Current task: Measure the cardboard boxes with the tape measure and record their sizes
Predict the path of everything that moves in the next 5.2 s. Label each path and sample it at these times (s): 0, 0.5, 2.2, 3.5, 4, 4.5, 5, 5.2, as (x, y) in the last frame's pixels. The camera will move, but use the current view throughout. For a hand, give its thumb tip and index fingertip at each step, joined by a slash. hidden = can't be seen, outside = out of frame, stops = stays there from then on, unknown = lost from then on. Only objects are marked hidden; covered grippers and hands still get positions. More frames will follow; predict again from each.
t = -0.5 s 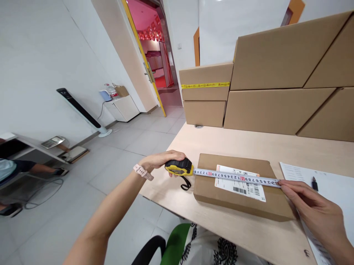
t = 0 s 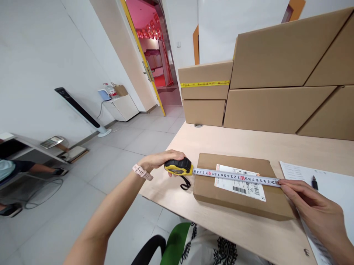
yellow and black tape measure: (179, 167) (179, 167) (223, 264) (260, 227) (257, 228) (254, 233) (261, 256) (261, 256)
left hand: (186, 157)/(189, 165) (186, 157)/(189, 165) outside/(235, 255) (246, 206)/(269, 214) (255, 214)/(260, 205) (256, 225)/(257, 216) outside/(257, 218) outside/(261, 218)
right hand: (284, 189)/(281, 186) (282, 188)/(281, 187) (311, 171)/(303, 165) (234, 161)/(233, 165) (238, 159)/(238, 163) (241, 157)/(238, 159) stops

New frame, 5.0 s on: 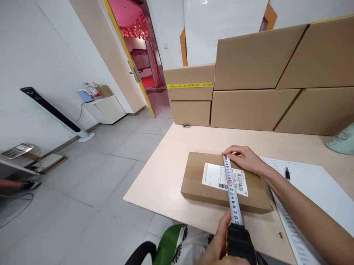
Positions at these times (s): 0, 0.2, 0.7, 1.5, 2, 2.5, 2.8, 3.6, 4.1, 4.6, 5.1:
yellow and black tape measure: (241, 246) (241, 245) (241, 246) (242, 247) (241, 247) (203, 236) (185, 231) (160, 172) (171, 151) (206, 216) (194, 217)
small cardboard box with shipping label: (224, 182) (224, 182) (224, 182) (224, 182) (224, 182) (224, 182) (224, 182) (229, 169) (228, 149) (223, 157) (225, 158)
right hand: (227, 155)/(222, 157) (226, 154)/(223, 159) (224, 156)/(223, 160) (224, 155)/(223, 160) (224, 155)/(223, 161) (226, 152)/(223, 156) (265, 154)/(256, 145) (264, 193)/(265, 175) (248, 151)/(251, 133) (240, 171)/(254, 152) (266, 142)/(251, 138)

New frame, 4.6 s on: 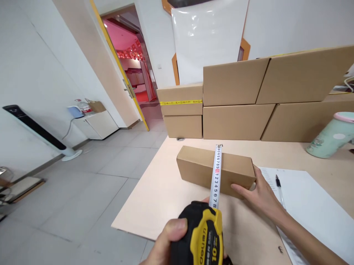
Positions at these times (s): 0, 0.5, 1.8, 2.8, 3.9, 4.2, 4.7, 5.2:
yellow and black tape measure: (200, 236) (189, 237) (202, 209) (208, 213) (209, 219) (210, 221) (216, 209) (219, 206)
left hand: (183, 221)/(210, 196) (175, 216)/(203, 204) (191, 189)/(214, 185) (203, 198)/(218, 187) (202, 211)/(218, 189) (204, 212)/(218, 189) (209, 187)/(223, 191) (212, 184)/(222, 189)
right hand: (234, 183)/(245, 163) (251, 153)/(239, 150) (230, 148)/(217, 154) (229, 151)/(217, 158) (231, 153)/(217, 160) (231, 154)/(217, 160) (228, 145)/(216, 155) (227, 144)/(215, 155)

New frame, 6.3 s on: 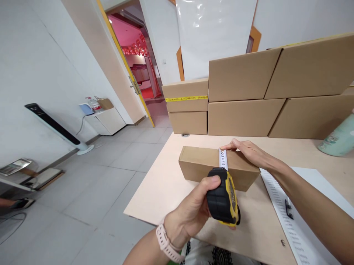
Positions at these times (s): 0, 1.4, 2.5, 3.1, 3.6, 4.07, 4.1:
yellow and black tape measure: (223, 196) (191, 227) (206, 206) (206, 201) stops
small cardboard box with shipping label: (218, 166) (209, 161) stops
black and clear pen: (288, 207) (288, 207) (288, 207) (286, 189) (347, 182) (313, 180) (317, 179)
left hand: (220, 177)/(229, 182) (181, 258)/(206, 203) (207, 222)/(218, 191) (258, 229)/(264, 203) (317, 240)/(290, 200) (321, 243)/(293, 199) (320, 242)/(292, 199)
right hand: (231, 140)/(219, 149) (238, 194)/(230, 173) (237, 203)/(233, 204) (283, 181)/(292, 183) (319, 174)/(315, 170) (279, 167)/(279, 174) (279, 168)/(280, 175)

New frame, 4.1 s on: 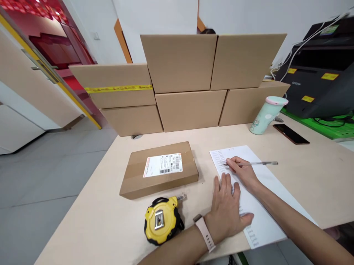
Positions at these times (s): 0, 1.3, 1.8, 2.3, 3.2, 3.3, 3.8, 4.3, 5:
right hand: (226, 159)/(228, 164) (231, 165)/(238, 169) (232, 166)/(239, 169) (232, 165)/(239, 169) (233, 165)/(240, 168) stops

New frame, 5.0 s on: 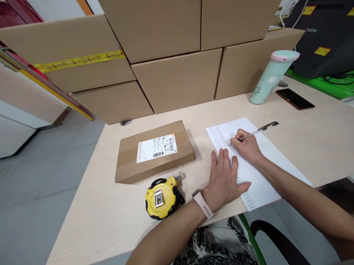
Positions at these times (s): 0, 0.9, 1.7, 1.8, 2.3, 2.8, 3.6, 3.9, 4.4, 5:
yellow and black tape measure: (161, 198) (161, 198) (145, 218) (128, 210) (85, 172) (77, 169) (78, 167) (75, 170) (88, 165) (89, 165)
black and clear pen: (255, 132) (225, 145) stops
left hand: (252, 183)/(234, 157) (238, 208)/(230, 179) (135, 254)/(142, 204) (108, 245)/(124, 198) (75, 162)/(86, 162) (52, 160)/(78, 165) (74, 170)/(82, 162) (79, 175)/(82, 165) (90, 171)/(92, 159) (90, 171)/(92, 158)
right hand: (232, 140)/(239, 142) (243, 133)/(233, 128) (165, 204)/(166, 198) (164, 188)/(170, 183) (185, 135)/(188, 134) (180, 137)/(186, 139) (183, 138)/(187, 139) stops

